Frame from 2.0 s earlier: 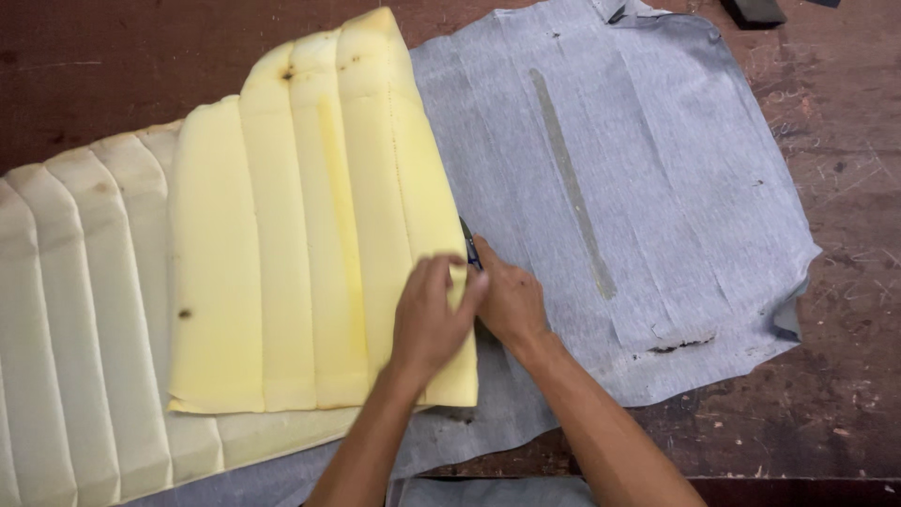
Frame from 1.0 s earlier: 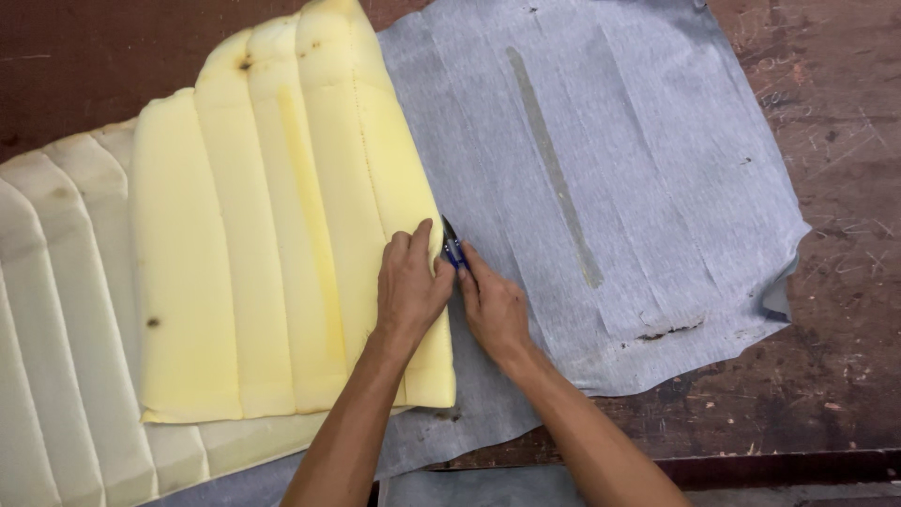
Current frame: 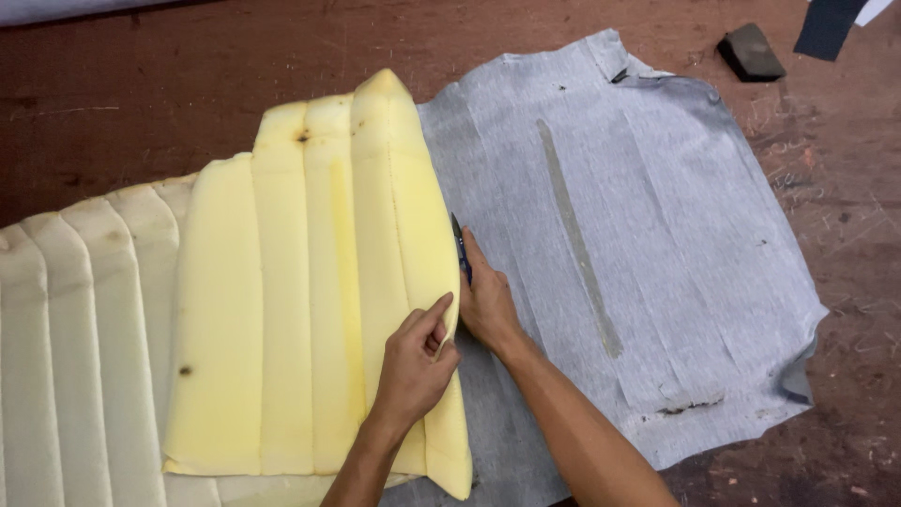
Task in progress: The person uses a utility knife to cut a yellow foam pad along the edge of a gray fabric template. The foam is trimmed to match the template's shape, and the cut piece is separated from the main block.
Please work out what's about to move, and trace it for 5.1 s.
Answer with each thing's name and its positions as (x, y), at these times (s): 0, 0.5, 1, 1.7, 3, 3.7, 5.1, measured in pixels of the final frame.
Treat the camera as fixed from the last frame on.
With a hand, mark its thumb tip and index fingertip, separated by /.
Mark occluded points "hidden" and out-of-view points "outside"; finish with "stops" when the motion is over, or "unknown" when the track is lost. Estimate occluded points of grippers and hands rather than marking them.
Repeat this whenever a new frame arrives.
blue-handled thread snips: (462, 246) (457, 181) (435, 197) (434, 201) (424, 188) (428, 186) (440, 194)
ribbed yellow foam pad: (260, 324) (259, 294) (236, 303) (226, 300) (231, 296) (240, 290) (232, 299)
left hand: (450, 346)/(450, 295) (432, 340)/(436, 286) (444, 271)/(432, 254) (383, 250)/(382, 209) (379, 258)/(378, 216) (374, 255)/(368, 208) (427, 201)/(410, 172)
right hand: (461, 272)/(471, 228) (456, 193)/(463, 161) (435, 211)/(442, 192) (429, 222)/(440, 181) (430, 204)/(431, 174) (429, 206)/(434, 175) (440, 206)/(446, 183)

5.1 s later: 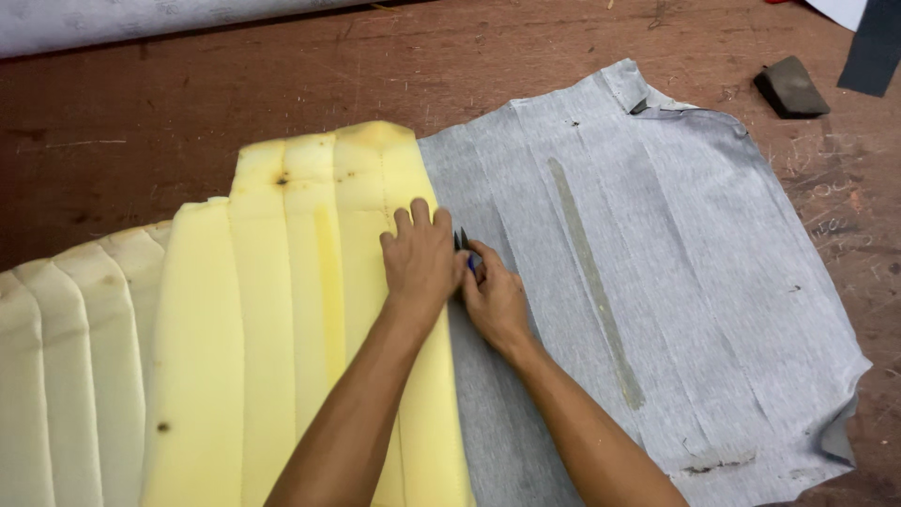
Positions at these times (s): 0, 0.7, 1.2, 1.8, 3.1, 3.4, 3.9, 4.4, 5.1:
blue-handled thread snips: (466, 252) (478, 256) (472, 248) (459, 233) (438, 218) (435, 204) (432, 206) (438, 207) (438, 200)
ribbed yellow foam pad: (246, 352) (254, 329) (247, 345) (243, 345) (233, 333) (231, 336) (222, 337) stops
left hand: (452, 259)/(437, 230) (435, 245)/(420, 228) (440, 256)/(426, 236) (450, 244)/(431, 234) (422, 234)/(416, 211) (427, 217)/(411, 202) (408, 204)/(401, 203) (407, 202)/(401, 203) (400, 201)/(397, 201)
right hand: (465, 265)/(473, 241) (477, 273)/(487, 245) (471, 267)/(479, 239) (459, 248)/(462, 220) (439, 241)/(447, 195) (437, 225)/(446, 187) (437, 226)/(440, 194) (438, 224)/(446, 189) (441, 219)/(447, 185)

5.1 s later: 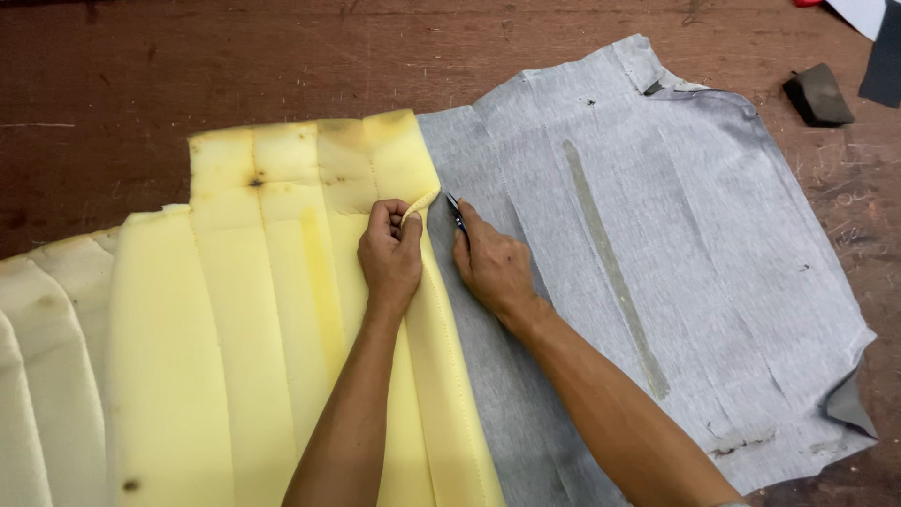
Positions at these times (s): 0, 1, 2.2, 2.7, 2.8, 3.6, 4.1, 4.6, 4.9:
blue-handled thread snips: (456, 214) (456, 203) (457, 195) (456, 195) (455, 196) (447, 172) (444, 171) (445, 179) (442, 179)
left hand: (415, 214)/(411, 214) (415, 212)/(411, 212) (400, 218)/(400, 216) (403, 220)/(402, 218) (403, 220)/(402, 217) (410, 228)/(408, 223) (416, 234)/(411, 214) (417, 204)/(413, 182) (413, 190)/(414, 158)
right hand: (459, 234)/(466, 199) (458, 222)/(466, 185) (459, 215)/(468, 177) (457, 216)/(465, 175) (457, 216)/(465, 176) (444, 192)/(455, 154) (439, 193)/(453, 157) stops

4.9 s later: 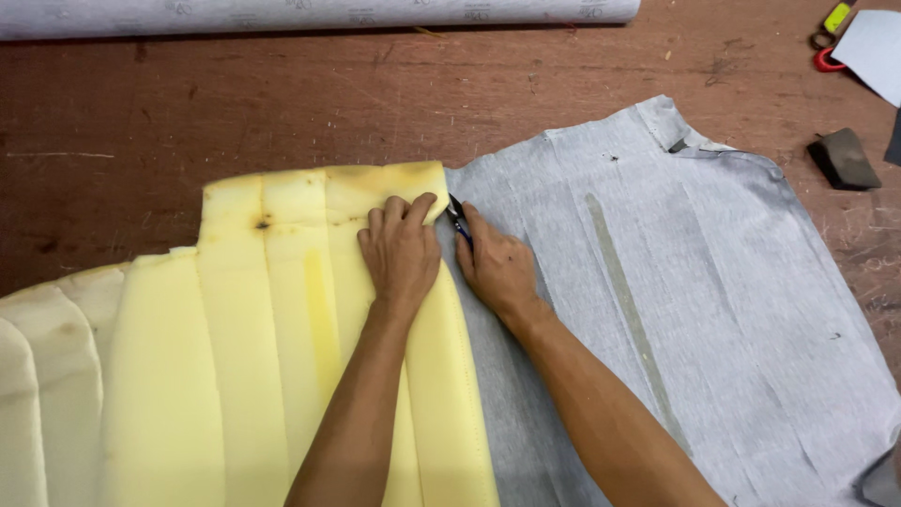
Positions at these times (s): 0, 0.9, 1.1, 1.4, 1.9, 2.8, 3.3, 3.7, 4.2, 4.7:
blue-handled thread snips: (459, 218) (464, 219) (464, 215) (459, 208) (462, 214) (464, 206) (460, 195) (461, 197) (464, 200) (448, 176)
ribbed yellow foam pad: (228, 380) (235, 378) (235, 380) (234, 379) (235, 380) (241, 376) (241, 372) stops
left hand: (431, 229)/(432, 198) (429, 219)/(433, 196) (430, 220)/(432, 196) (433, 221)/(434, 197) (426, 219)/(429, 195) (421, 216)/(425, 194) (425, 219)/(429, 197) (421, 219)/(425, 195) stops
right hand: (459, 237)/(468, 203) (468, 237)/(473, 206) (466, 234)/(474, 200) (463, 227)/(471, 198) (466, 235)/(476, 201) (467, 227)/(477, 194) (463, 215)/(471, 184) (461, 219)/(473, 185) (466, 220)/(478, 185) (446, 197)/(459, 165)

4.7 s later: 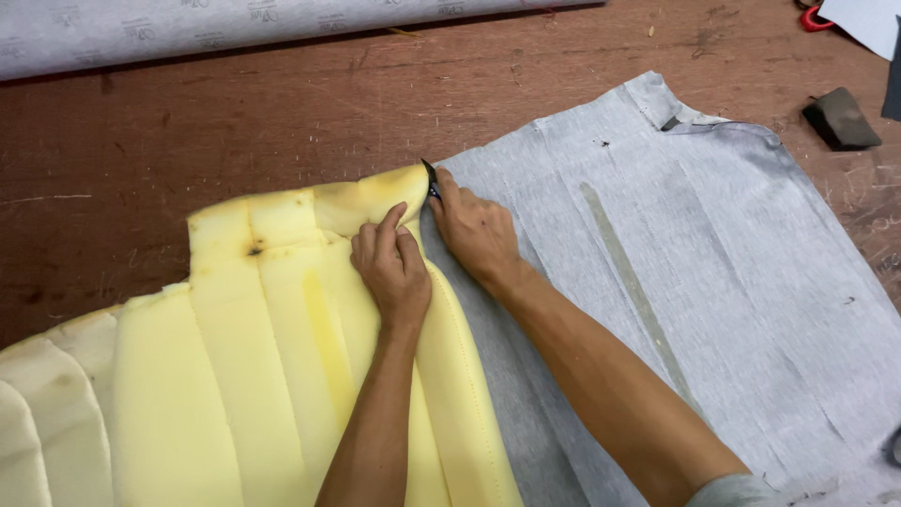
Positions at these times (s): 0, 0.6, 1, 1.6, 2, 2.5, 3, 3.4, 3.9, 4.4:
blue-handled thread snips: (432, 182) (475, 194) (653, 319) (783, 462) (697, 499) outside outside outside outside outside
ribbed yellow foam pad: (237, 399) (244, 426) (291, 443) (395, 495) (302, 506) (312, 472) outside outside outside outside
left hand: (402, 230)/(404, 205) (382, 249)/(374, 225) (409, 287)/(383, 251) outside outside outside outside outside outside outside
right hand: (433, 203)/(442, 170) (477, 217)/(489, 184) (654, 337)/(660, 306) (800, 481)/(745, 458) outside/(682, 471) outside/(710, 495) outside outside outside outside

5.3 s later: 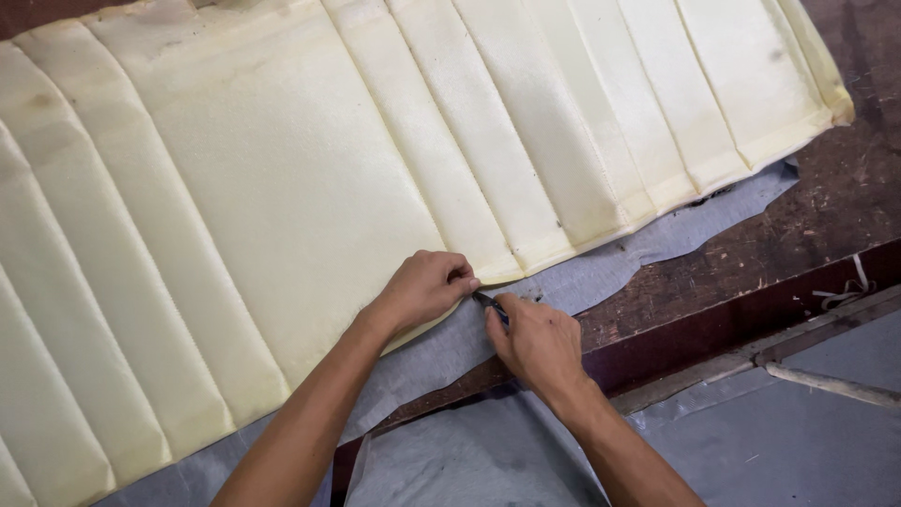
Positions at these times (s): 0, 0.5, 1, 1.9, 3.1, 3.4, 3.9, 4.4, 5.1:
blue-handled thread snips: (491, 304) (487, 303) (543, 298) (556, 322) (425, 427) (411, 406) (395, 393) (393, 391) (390, 381)
ribbed yellow foam pad: (296, 190) (299, 189) (293, 186) (337, 188) (396, 214) (366, 194) (349, 188) (341, 187) (341, 186)
left hand: (475, 284)/(466, 284) (475, 281)/(466, 283) (472, 277)/(463, 284) (526, 253)/(518, 253) (381, 409)/(409, 395) (375, 400)/(394, 377) (368, 386)/(390, 361) (365, 377)/(393, 358) (367, 377)/(394, 359)
right hand: (488, 311)/(499, 308) (484, 308)/(495, 309) (536, 300)/(549, 289) (550, 331)/(559, 310) (420, 437)/(428, 410) (403, 416)/(417, 392) (385, 400)/(400, 384) (384, 396)/(399, 380) (386, 389)/(396, 380)

